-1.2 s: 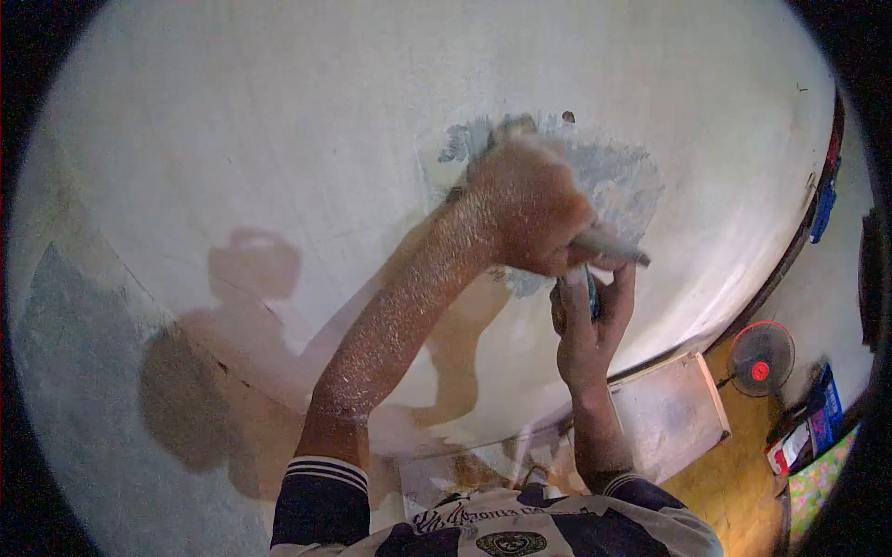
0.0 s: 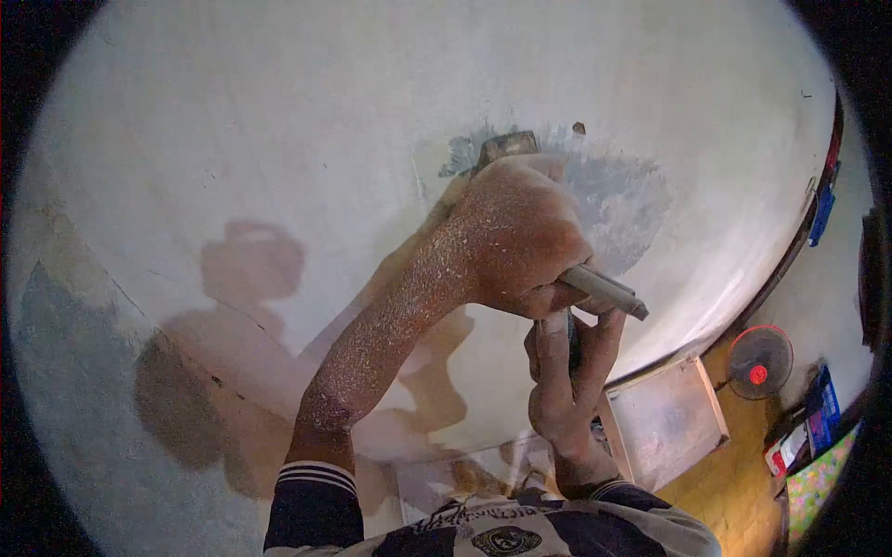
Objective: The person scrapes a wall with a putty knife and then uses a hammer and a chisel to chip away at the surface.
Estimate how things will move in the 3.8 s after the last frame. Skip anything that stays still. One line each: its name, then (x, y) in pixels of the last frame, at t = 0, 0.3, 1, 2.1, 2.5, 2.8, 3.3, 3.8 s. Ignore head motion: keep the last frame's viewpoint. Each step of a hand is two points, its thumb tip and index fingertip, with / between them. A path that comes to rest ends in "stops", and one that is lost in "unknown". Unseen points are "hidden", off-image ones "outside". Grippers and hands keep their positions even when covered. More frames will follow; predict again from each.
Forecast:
putty knife with wide metal blade: (510, 145) (500, 149) (494, 144) (462, 125) (444, 172) (440, 171) (425, 127) (426, 155)
slim gray chisel: (604, 290) (599, 291) (598, 271) (591, 252) (565, 288) (565, 281) (566, 239) (556, 269)
left hand: (560, 276)/(548, 243) (567, 281)/(550, 250) (551, 273)/(539, 247) (540, 260)/(510, 228) (527, 276)/(495, 247) (531, 290)/(493, 256) (524, 265)/(478, 224) (517, 276)/(477, 238)
right hand: (556, 305)/(571, 272) (556, 309)/(566, 276) (551, 308)/(567, 279) (530, 295)/(539, 270) (507, 319)/(521, 296) (506, 317)/(524, 293) (500, 296)/(518, 273) (490, 313)/(504, 287)

